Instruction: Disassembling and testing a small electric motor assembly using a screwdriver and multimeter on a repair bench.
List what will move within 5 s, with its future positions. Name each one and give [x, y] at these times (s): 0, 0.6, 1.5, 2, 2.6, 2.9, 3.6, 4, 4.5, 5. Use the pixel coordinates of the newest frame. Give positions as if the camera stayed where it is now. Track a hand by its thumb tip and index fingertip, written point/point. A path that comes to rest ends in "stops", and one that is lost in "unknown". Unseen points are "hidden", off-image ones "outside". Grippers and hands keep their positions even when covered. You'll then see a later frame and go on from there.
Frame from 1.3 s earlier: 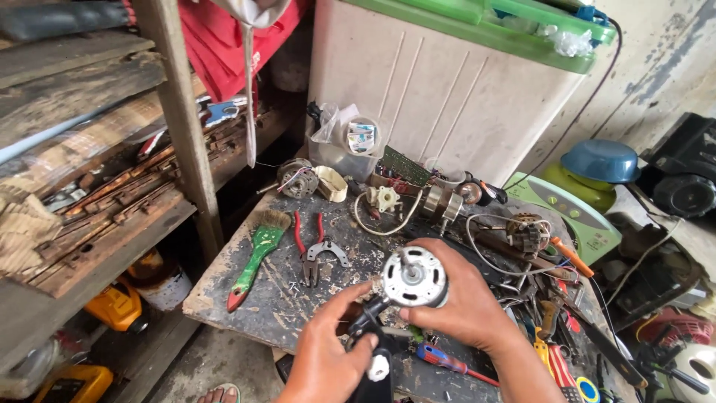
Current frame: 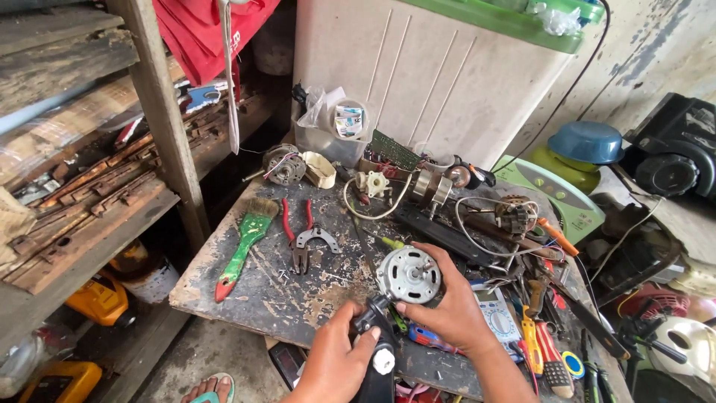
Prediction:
silver motor with black bracket: [408, 278] [406, 274] [389, 264] [363, 274] [359, 278] [352, 275] [344, 274] [350, 279] stops
yellow-green screwdriver: [390, 243] [390, 243] [390, 243] [390, 243] [390, 243] [390, 243] [443, 254] [400, 322] [387, 353] [387, 364]
left hand: [378, 326]/[369, 321] [373, 326]/[364, 323] [384, 327]/[364, 319] [341, 285]/[362, 284] [353, 293]/[325, 292] [350, 294]/[320, 292] [348, 351]/[317, 295] [356, 362]/[330, 277] stops
right hand: [400, 304]/[413, 247] [397, 302]/[409, 245] [388, 298]/[385, 234] [357, 308]/[351, 247] [430, 348]/[424, 326] [420, 313]/[417, 295] [454, 262]/[460, 239] [445, 335]/[458, 305] [418, 367]/[432, 336] [420, 387]/[419, 350]

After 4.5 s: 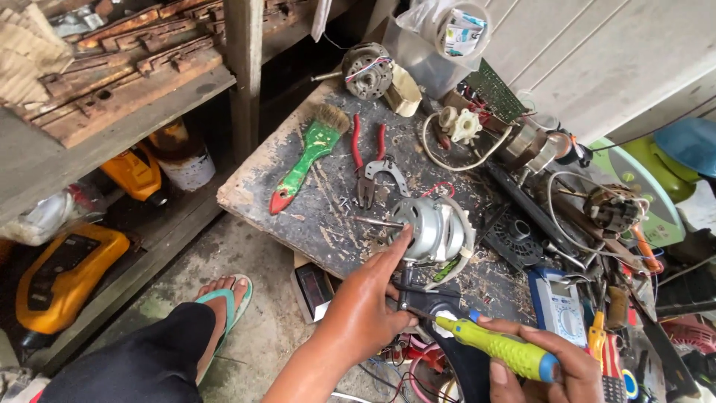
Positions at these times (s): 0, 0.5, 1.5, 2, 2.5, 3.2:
silver motor with black bracket: [428, 231] [424, 231] [468, 248] [438, 234] [431, 229] [427, 221]
yellow-green screwdriver: [487, 341] [477, 347] [498, 290] stops
blue and red screwdriver: hidden hidden [476, 320] [592, 297] [555, 365] [499, 341]
left hand: [413, 322]/[408, 224] [409, 317]/[409, 226] [441, 333]/[429, 237] [417, 329]/[400, 243] [442, 315]/[412, 232] [436, 312]/[413, 223]
right hand: [501, 359]/[527, 329] [495, 379]/[508, 341] [498, 339]/[492, 320] [587, 331]/[614, 303] [538, 358]/[612, 366] [493, 346]/[538, 338]

